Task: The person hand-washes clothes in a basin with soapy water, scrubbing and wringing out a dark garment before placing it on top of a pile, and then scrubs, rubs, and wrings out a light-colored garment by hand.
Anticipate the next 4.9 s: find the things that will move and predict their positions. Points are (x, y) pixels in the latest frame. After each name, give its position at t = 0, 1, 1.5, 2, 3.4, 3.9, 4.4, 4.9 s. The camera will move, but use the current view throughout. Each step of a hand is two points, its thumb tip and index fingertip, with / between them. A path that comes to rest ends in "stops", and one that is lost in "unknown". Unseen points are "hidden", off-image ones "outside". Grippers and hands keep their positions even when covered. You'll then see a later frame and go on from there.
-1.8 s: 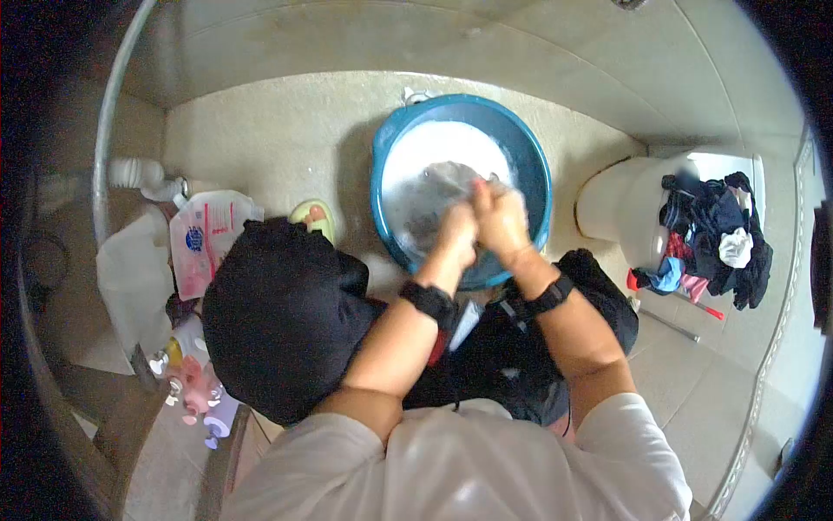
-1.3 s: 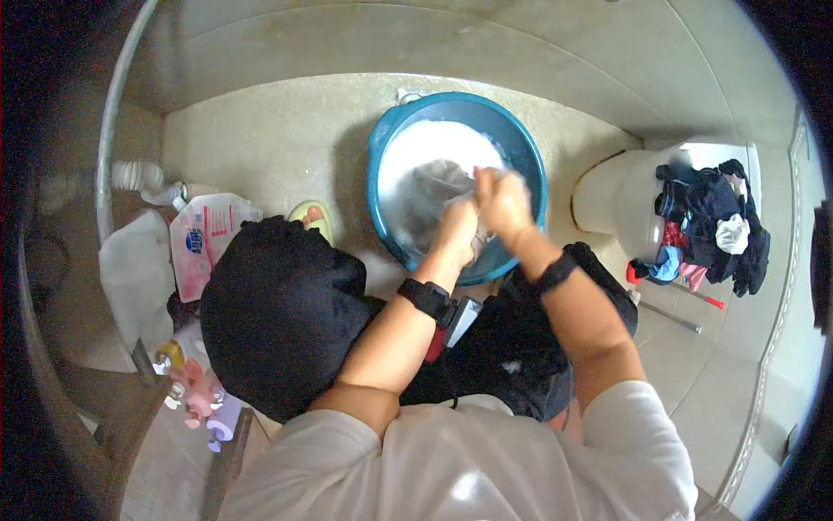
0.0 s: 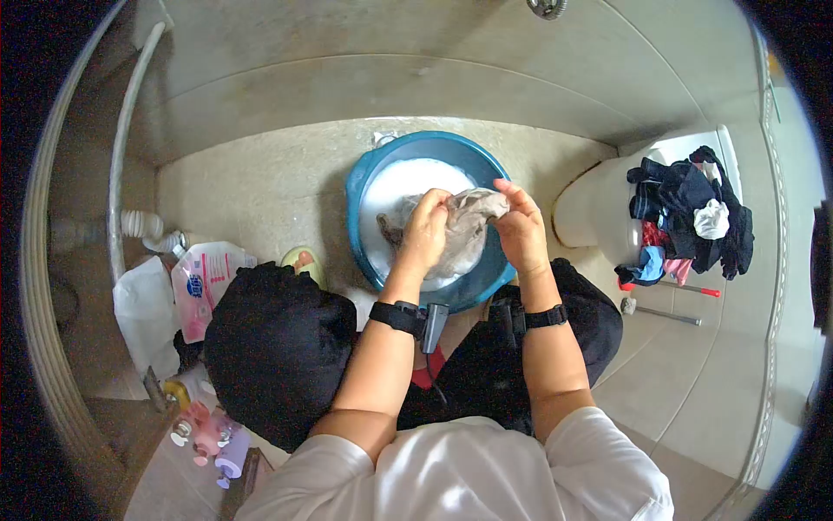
light beige garment: (463, 228) (412, 229) (422, 242) (460, 242) (416, 229) (472, 227) (395, 237) (458, 232)
left hand: (447, 199)/(453, 197) (454, 219)/(460, 224) (456, 217)/(468, 222) (454, 202)/(466, 212) (456, 193)/(467, 204) (461, 221)/(448, 199) (417, 196)/(437, 200) (434, 191)/(436, 186)
right hand: (498, 206)/(493, 182) (435, 211)/(445, 225) (455, 197)/(458, 214) (472, 214)/(468, 230) (456, 180)/(460, 199) (517, 209)/(522, 205) (419, 215)/(422, 213) (481, 195)/(474, 187)

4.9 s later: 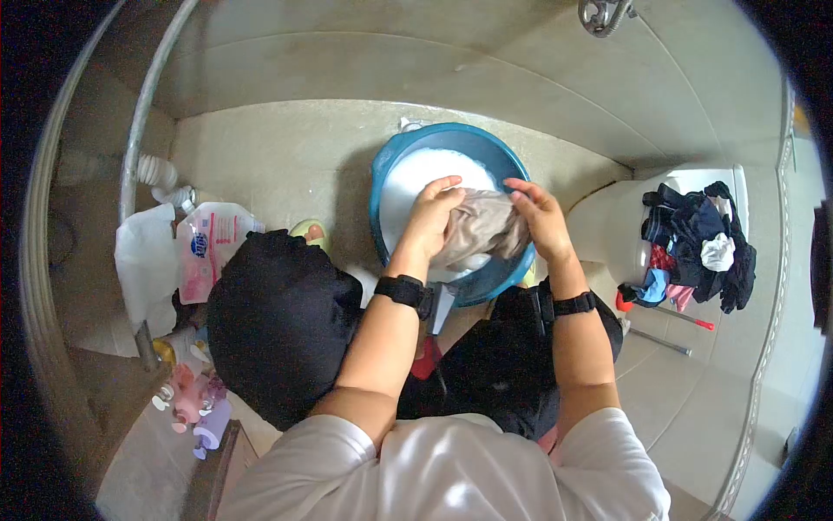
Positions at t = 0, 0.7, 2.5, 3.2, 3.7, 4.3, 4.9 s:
light beige garment: (482, 225) (424, 217) (451, 203) (502, 198) (484, 210) (439, 199) (442, 192)
left hand: (464, 182)/(465, 177) (451, 178)/(464, 194) (476, 207)/(480, 209) (454, 181)/(499, 211) (433, 155)/(476, 157) (459, 193)/(465, 193) (459, 186)/(475, 187)
right hand: (509, 192)/(502, 185) (463, 187)/(469, 204) (495, 187)/(486, 207) (507, 198)/(504, 166) (517, 237)/(529, 191) (459, 189)/(468, 183) (427, 229)/(440, 221)

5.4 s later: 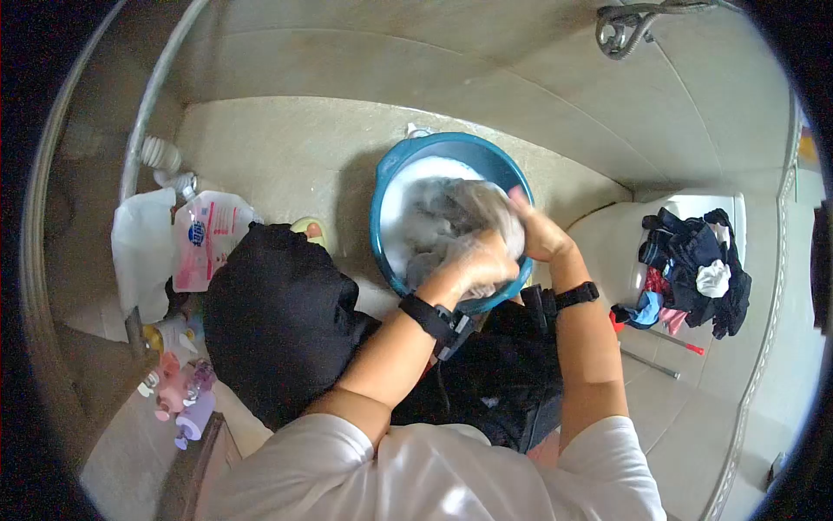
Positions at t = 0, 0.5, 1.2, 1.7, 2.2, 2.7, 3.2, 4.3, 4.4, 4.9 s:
light beige garment: (466, 219) (483, 234) (439, 208) (425, 200) (455, 209) (484, 220) (451, 193) (553, 262) (562, 260) (530, 236)
left hand: (510, 266)/(503, 242) (441, 173)/(476, 183) (469, 207)/(473, 205) (456, 187)/(466, 197) (505, 248)/(495, 235) (452, 169)/(480, 181) (456, 196)/(478, 193) (560, 243)/(563, 201) (570, 222)/(577, 181) (548, 189)/(544, 174)
right hand: (519, 183)/(479, 208) (500, 290)/(499, 235) (471, 203)/(478, 199) (430, 240)/(442, 244) (503, 172)/(467, 196) (495, 277)/(500, 215) (436, 218)/(437, 196) (611, 225)/(585, 194) (595, 270)/(585, 209) (561, 202)/(571, 180)

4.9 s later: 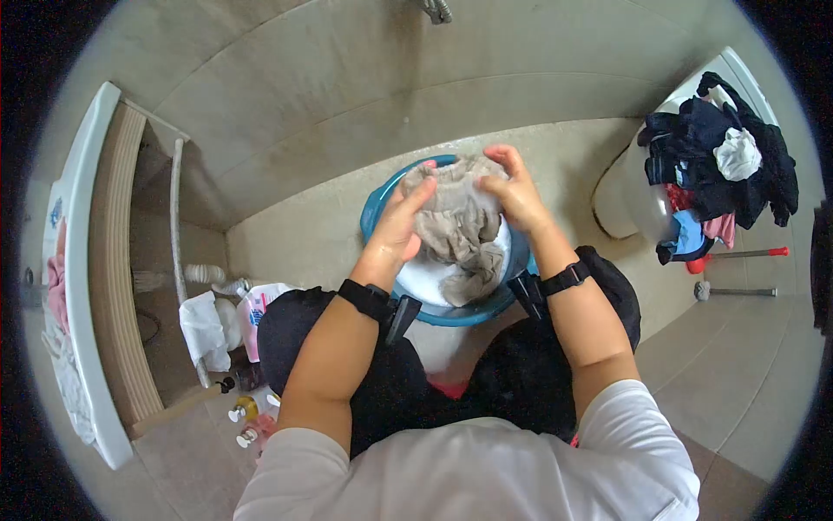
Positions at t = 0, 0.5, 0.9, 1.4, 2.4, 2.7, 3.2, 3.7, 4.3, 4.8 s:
light beige garment: (458, 224) (455, 234) (450, 243) (467, 240) (453, 223) (463, 231) (461, 214) (459, 262) (452, 261) (463, 246)
left hand: (429, 180)/(436, 166) (439, 187)/(452, 190) (421, 179)/(433, 181) (451, 183)/(466, 187) (442, 208)/(438, 199) (448, 209)/(448, 181) (430, 161)/(452, 164) (431, 167)/(448, 180) (426, 159)/(446, 170) (427, 149)/(461, 164)
right hand: (479, 178)/(486, 151) (445, 180)/(449, 186) (434, 209)/(423, 182) (464, 178)/(474, 189) (470, 193)/(479, 190) (475, 198)/(477, 176) (485, 165)/(479, 144) (418, 187)/(441, 187) (420, 206)/(430, 205) (445, 221)/(444, 160)

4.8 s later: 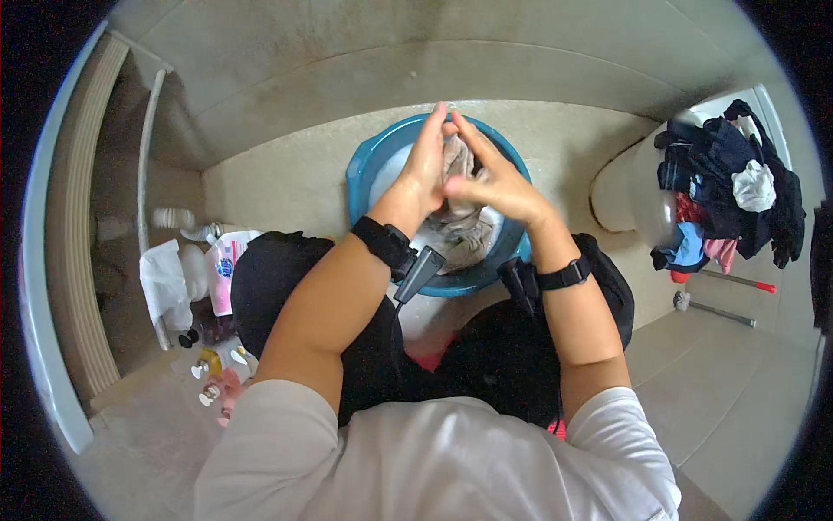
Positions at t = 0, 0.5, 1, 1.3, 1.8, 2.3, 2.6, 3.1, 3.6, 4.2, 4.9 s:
light beige garment: (462, 215) (507, 158) (480, 213) (481, 258) (484, 211) (430, 190) (431, 192) (422, 191) (457, 189) (486, 191) (427, 196)
left hand: (439, 100)/(473, 124) (424, 159)/(475, 201) (438, 160)/(452, 152) (470, 293)/(491, 271) (453, 226)/(446, 108) (423, 211)/(423, 196) (413, 208)/(414, 205) (400, 210)/(392, 197) (460, 175)/(453, 156) (480, 165)/(474, 114) (408, 226)/(400, 217)
right hand: (448, 184)/(456, 116) (568, 92)/(602, 39) (545, 213)/(554, 202) (480, 240)/(475, 192) (510, 185)/(520, 154) (460, 224)/(462, 185) (445, 243)/(454, 214) (452, 232)/(453, 230) (453, 182)/(458, 153) (526, 156)/(539, 125) (438, 247)/(439, 243)

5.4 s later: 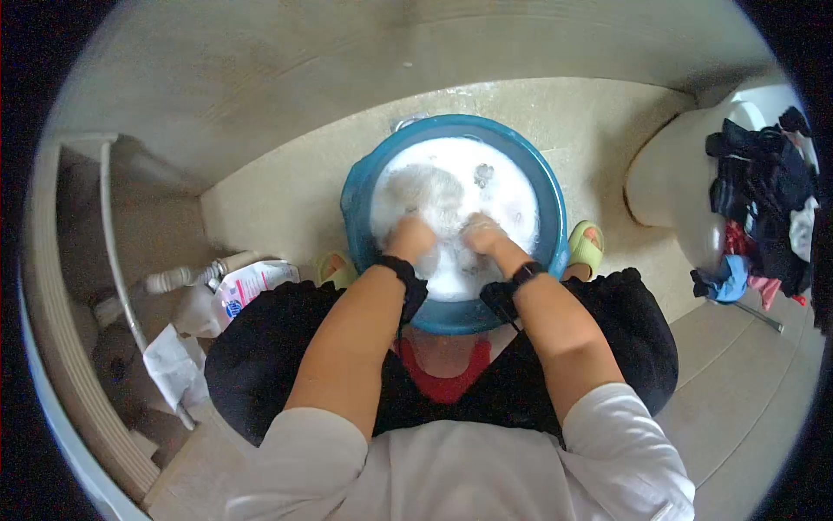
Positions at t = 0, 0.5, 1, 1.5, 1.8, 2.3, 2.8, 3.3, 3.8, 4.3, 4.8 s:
light beige garment: (429, 195) (509, 399) (448, 224) (438, 200) (440, 190) (448, 304) (465, 282) (450, 327) (468, 277) (499, 241) (441, 254)
left hand: (427, 233)/(420, 228) (531, 395)/(485, 306) (431, 238)/(428, 207) (426, 231)/(422, 232) (425, 229)/(423, 228) (394, 237)/(474, 233) (438, 309)/(499, 303) (451, 361)/(455, 349) (451, 313)/(446, 292) (405, 227)/(449, 230) (498, 349)/(495, 347)
right hand: (465, 238)/(463, 239) (565, 407)/(586, 363) (474, 223)/(467, 192) (454, 251)/(454, 251) (464, 227)/(464, 225) (479, 352)/(458, 336) (491, 278)/(429, 302) (503, 222)/(464, 231) (475, 247)/(458, 241) (575, 228)/(539, 205) (472, 233)/(456, 237)

